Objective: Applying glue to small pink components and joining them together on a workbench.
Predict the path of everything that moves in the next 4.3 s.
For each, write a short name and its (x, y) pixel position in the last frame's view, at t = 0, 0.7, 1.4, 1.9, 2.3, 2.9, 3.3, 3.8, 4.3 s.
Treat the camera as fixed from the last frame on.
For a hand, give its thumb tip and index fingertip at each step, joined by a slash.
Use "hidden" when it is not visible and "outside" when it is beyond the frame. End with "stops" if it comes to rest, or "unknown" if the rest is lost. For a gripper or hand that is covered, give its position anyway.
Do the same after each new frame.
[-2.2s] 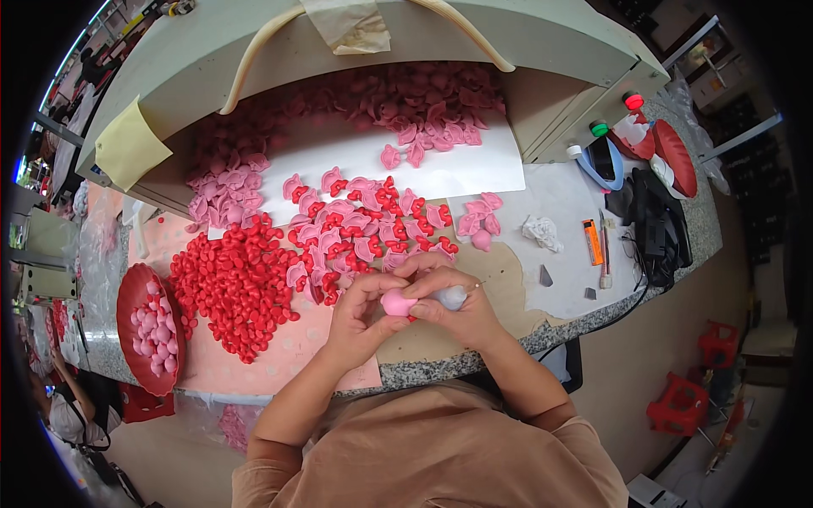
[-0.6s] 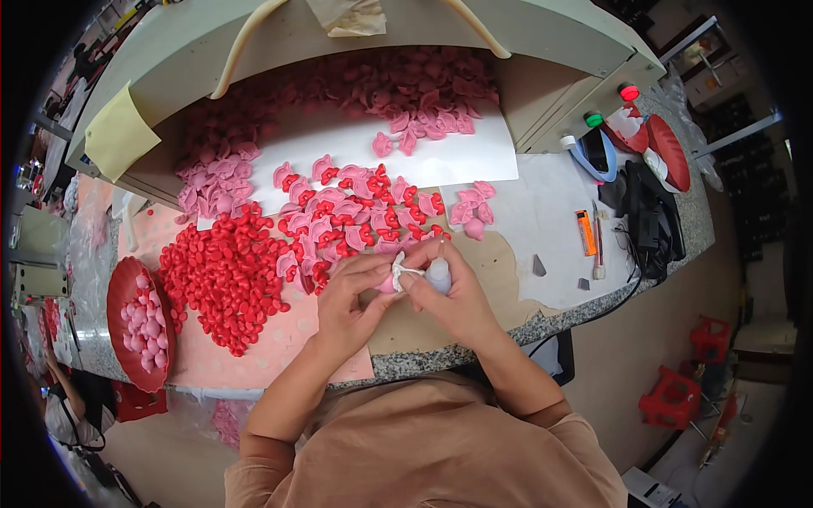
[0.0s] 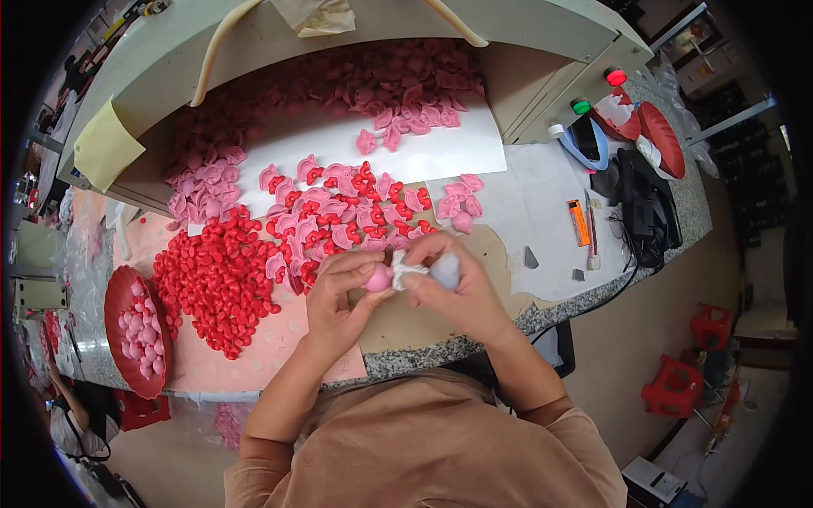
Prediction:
small translucent glue bottle: (445, 271) (430, 274) (470, 248) (559, 231) (444, 265) (436, 266) (435, 268) stops
crumpled white tissue: (403, 269) (401, 275) (427, 249) (561, 203) (556, 209) stops
round pink toy body with red feet: (377, 277) (379, 282) (381, 275) (383, 274) (384, 272) (394, 274) (397, 281) (392, 276) (395, 275)
left hand: (389, 295)/(367, 273) (389, 292)/(373, 279) (392, 293)/(371, 270) (391, 291)/(372, 259) (396, 291)/(379, 260) (378, 281)/(379, 260) (382, 285)/(385, 272) stops
right hand: (415, 279)/(418, 263) (404, 280)/(405, 268) (441, 248)/(445, 238) (547, 212)/(555, 210) (416, 266)/(409, 255) (410, 272)/(399, 253) (407, 282)/(397, 268) stops

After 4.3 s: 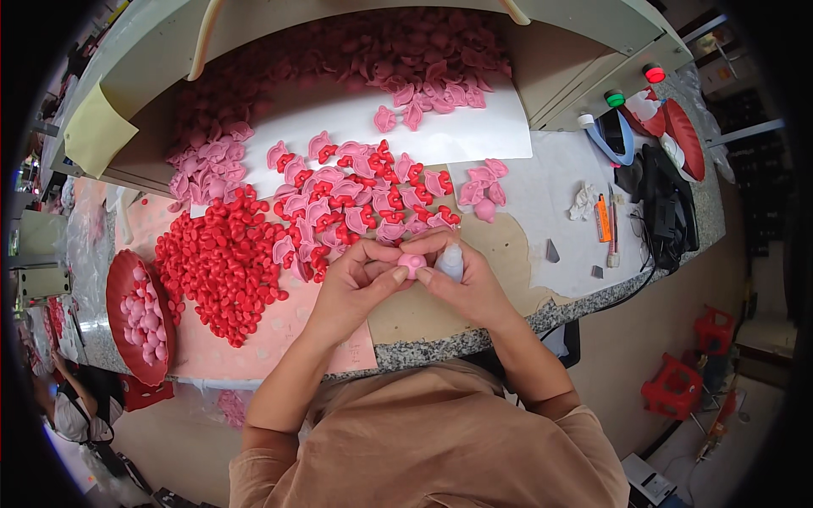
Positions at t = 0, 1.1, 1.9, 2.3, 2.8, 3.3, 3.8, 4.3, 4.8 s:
small translucent glue bottle: (450, 262) (460, 262) (446, 265) (486, 277) (496, 264) (502, 255) (503, 239) (389, 221) (405, 217)
round pink toy body with red feet: (412, 264) (413, 258) (405, 256) (222, 256) hidden hidden hidden hidden hidden
left hand: (400, 270)/(399, 256) (400, 273)/(401, 243) (394, 267)/(396, 239) (221, 265)/(213, 244) (172, 286)/(158, 272) (343, 329)/(345, 314) (283, 193)/(283, 178) (353, 217)/(364, 197) (337, 222)/(351, 188)
right hand: (418, 275)/(410, 254) (422, 277)/(423, 229) (410, 275)/(416, 240) (495, 254)/(470, 226) (517, 241)/(485, 221) (520, 238)/(499, 207) (477, 228)/(492, 199) (363, 239)/(360, 215) (379, 225)/(388, 203)

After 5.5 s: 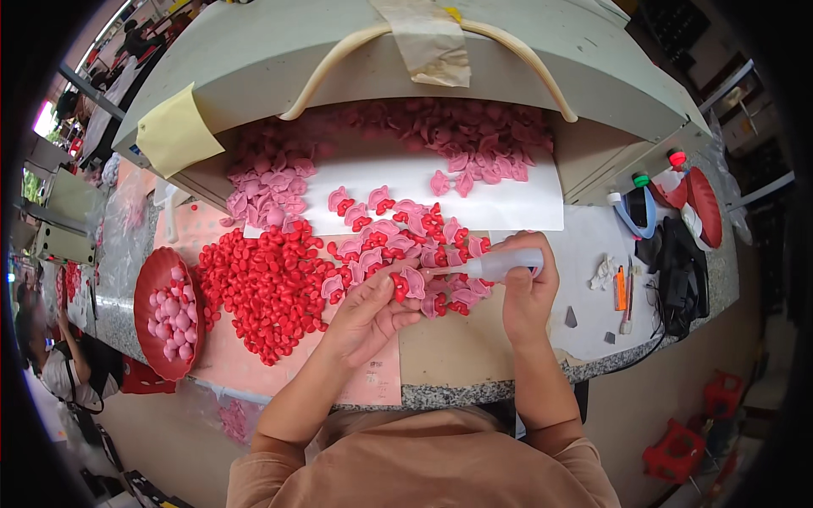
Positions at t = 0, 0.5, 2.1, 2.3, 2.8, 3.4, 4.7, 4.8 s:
small translucent glue bottle: (503, 264) (477, 274) (471, 279) stops
right hand: (508, 273)/(504, 250) (465, 281)/(482, 265) (448, 289)/(470, 270) stops

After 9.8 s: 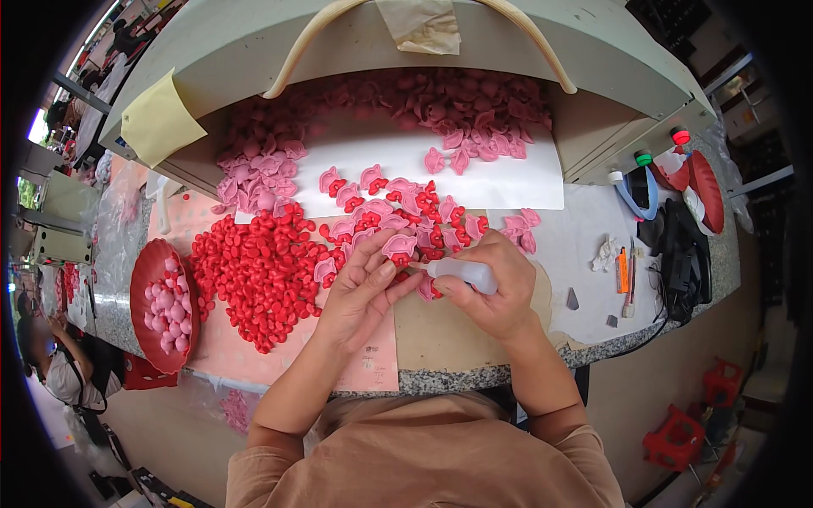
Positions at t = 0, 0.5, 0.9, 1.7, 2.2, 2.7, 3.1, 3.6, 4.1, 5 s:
small translucent glue bottle: (462, 273) (537, 243) (573, 286) (529, 287) (485, 319) (482, 319) (487, 312) (485, 318) (475, 318) (474, 309)
pink half shell with red feet: (399, 249) (401, 249) (393, 261) (422, 283) (426, 292) (426, 299) (436, 300) (441, 302) (429, 301) (433, 315)
plain pink half shell: hidden hidden (515, 255) (516, 269) (445, 295) (442, 298) (451, 300) (456, 304) (445, 304) (448, 314)
left hand: (390, 265)/(393, 230) (389, 265)/(396, 230) (365, 259)/(395, 241) (396, 273)/(432, 262) (409, 279)/(441, 266) (416, 286)/(440, 270) (424, 296)/(434, 285) (440, 326)/(442, 297) (435, 317)/(432, 292) (420, 315)/(415, 306)
right hand: (436, 281)/(457, 260) (541, 245)/(540, 235) (549, 277)/(555, 268) (517, 281)/(522, 264) (450, 313)/(450, 284) (447, 316)/(444, 287) (450, 321)/(449, 284) (450, 321)/(453, 290) (441, 319)/(445, 288) (446, 330)/(434, 300)

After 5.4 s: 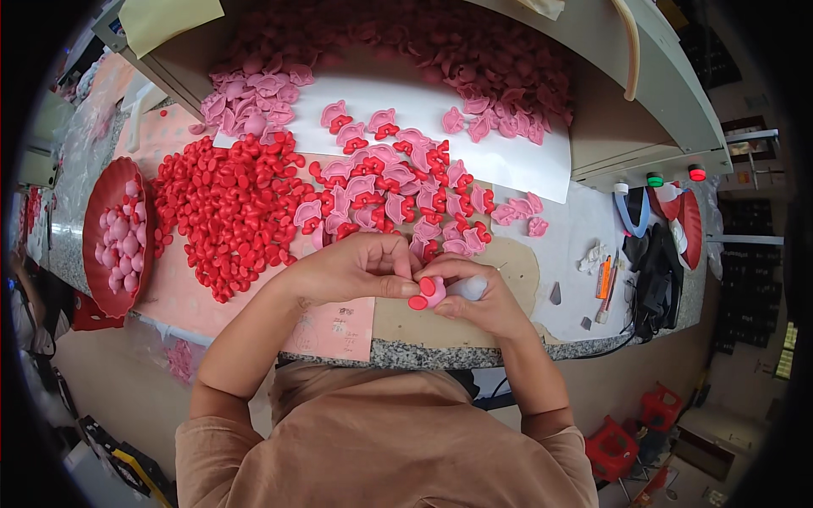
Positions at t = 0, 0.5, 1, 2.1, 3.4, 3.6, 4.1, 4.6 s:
small translucent glue bottle: (466, 288) (470, 277) (484, 270) stops
pink half shell with red feet: (424, 292) (425, 287) (428, 257) stops
plain pink half shell: (437, 292) (438, 284) (439, 250) stops
left hand: (411, 292)/(402, 281) (414, 288)/(418, 274) (413, 263)/(426, 239) (413, 255)/(422, 236) stops
right hand: (436, 311)/(424, 275) (443, 299)/(432, 264) (443, 266)/(445, 242) stops

